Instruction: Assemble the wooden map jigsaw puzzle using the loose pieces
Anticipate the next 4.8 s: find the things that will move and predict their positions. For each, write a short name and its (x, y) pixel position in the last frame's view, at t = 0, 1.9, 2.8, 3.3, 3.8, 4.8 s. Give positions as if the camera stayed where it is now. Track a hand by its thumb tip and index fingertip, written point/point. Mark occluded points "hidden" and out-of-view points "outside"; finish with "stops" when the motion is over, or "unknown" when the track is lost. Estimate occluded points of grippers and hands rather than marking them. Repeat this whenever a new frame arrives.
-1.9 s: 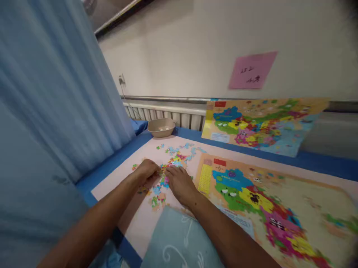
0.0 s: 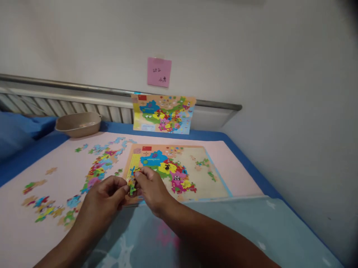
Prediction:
green jigsaw piece: (131, 186) (197, 178) (196, 179) stops
yellow and blue jigsaw piece: (134, 172) (193, 166) (195, 168) stops
right hand: (131, 170)/(134, 177) (193, 166)/(196, 172) (201, 170)/(200, 172) (202, 183)/(199, 180) (201, 181)/(200, 181) (199, 183)/(199, 183)

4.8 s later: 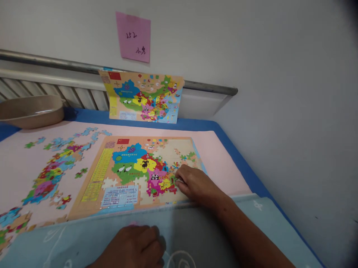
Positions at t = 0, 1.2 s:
right hand: (180, 182)/(179, 182) (177, 181)/(171, 184)

